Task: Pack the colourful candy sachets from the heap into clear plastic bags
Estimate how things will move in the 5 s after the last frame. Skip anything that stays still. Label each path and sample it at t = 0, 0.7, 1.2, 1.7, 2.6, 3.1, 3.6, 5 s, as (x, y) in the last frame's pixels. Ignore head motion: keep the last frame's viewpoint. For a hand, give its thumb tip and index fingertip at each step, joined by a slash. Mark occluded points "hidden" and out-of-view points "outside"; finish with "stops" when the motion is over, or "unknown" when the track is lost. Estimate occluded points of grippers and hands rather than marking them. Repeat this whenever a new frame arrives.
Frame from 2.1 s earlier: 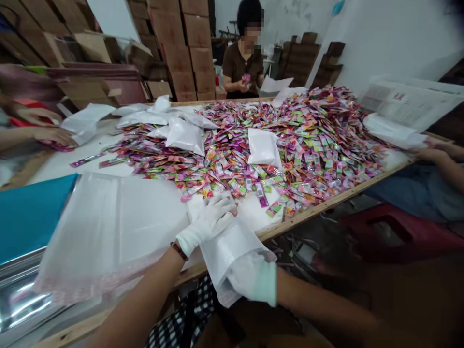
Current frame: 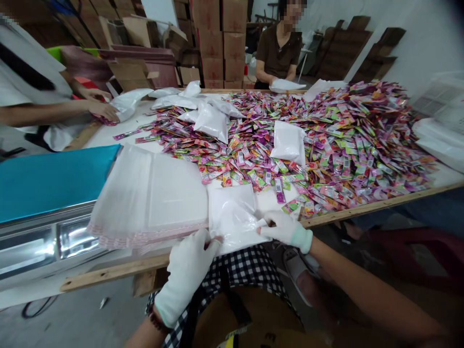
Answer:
white bubble mailer bag: (235, 218) (248, 212) (197, 58) (186, 86) stops
left hand: (214, 237)/(206, 245) (219, 247)/(223, 236) (221, 219)/(227, 215) (222, 225)/(223, 201) unknown
right hand: (260, 231)/(266, 231) (248, 212)/(242, 211) (200, 155)/(195, 132) (237, 189)/(233, 179) (239, 181)/(241, 171) (239, 181)/(241, 171) (238, 185)/(235, 178) (240, 182)/(238, 183)

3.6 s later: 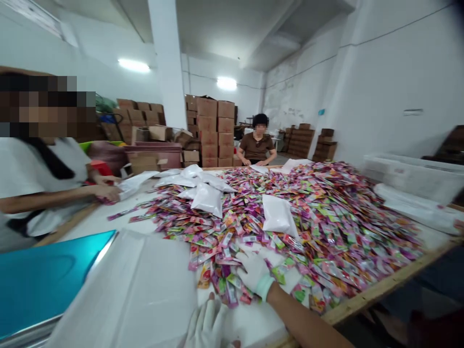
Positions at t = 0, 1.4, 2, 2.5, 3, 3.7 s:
right hand: (240, 269)/(236, 258) (242, 265)/(240, 266) (247, 268)/(244, 257) (266, 258)/(261, 250) (240, 280)/(239, 274) (258, 253)/(258, 249)

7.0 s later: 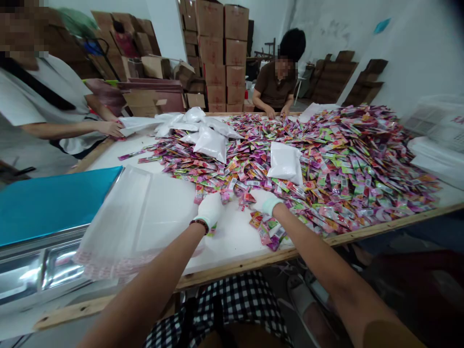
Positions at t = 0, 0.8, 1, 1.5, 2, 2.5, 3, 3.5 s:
bunch of colourful candy sachets: (265, 226) (269, 227) (270, 227) (248, 213) (247, 215) (268, 238) (297, 204) (287, 202)
left hand: (224, 205)/(220, 201) (218, 218)/(217, 216) (216, 218)/(217, 215) (224, 219)/(223, 209) unknown
right hand: (250, 206)/(250, 198) (276, 230)/(272, 223) (280, 229)/(274, 223) (258, 211)/(262, 207) (256, 217)/(255, 213) (288, 236)/(276, 226) (303, 212)/(293, 203) (292, 210)/(289, 204)

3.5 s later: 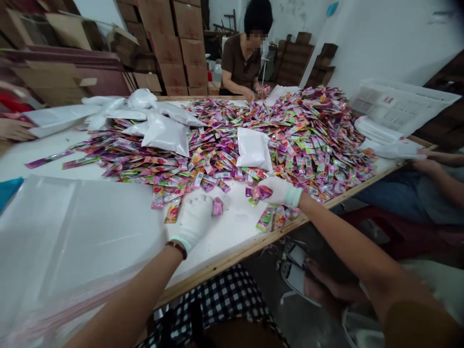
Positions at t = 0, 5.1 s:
bunch of colourful candy sachets: (258, 193) (224, 200)
left hand: (205, 207)/(207, 205) (194, 191)/(192, 200)
right hand: (263, 200)/(260, 195) (230, 208)/(225, 205)

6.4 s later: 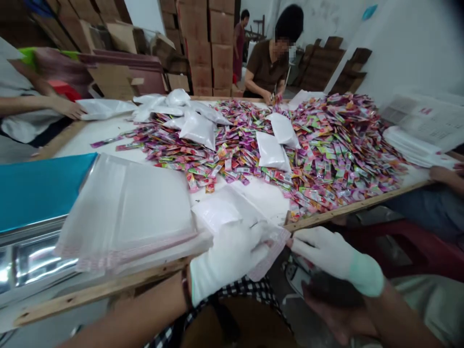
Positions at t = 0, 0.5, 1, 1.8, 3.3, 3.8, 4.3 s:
white bubble mailer bag: (233, 217) (235, 225) (232, 227) (222, 244) (224, 226) (146, 101) (129, 117)
left hand: (263, 241)/(260, 233) (254, 267)/(254, 287) (226, 265)/(228, 289) (195, 273)/(186, 302) unknown

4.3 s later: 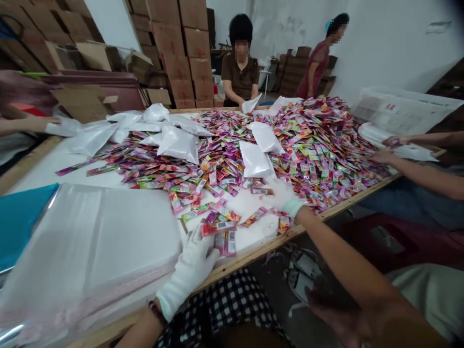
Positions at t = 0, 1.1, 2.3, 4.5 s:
bunch of colourful candy sachets: (221, 227) (234, 238) (234, 237) (248, 238)
left hand: (213, 248)/(213, 229) (212, 215)/(217, 213) (195, 202)/(193, 197) (225, 253)/(232, 242)
right hand: (261, 201)/(263, 185) (254, 213)/(250, 211) (250, 200)/(249, 195) (248, 207)/(245, 200)

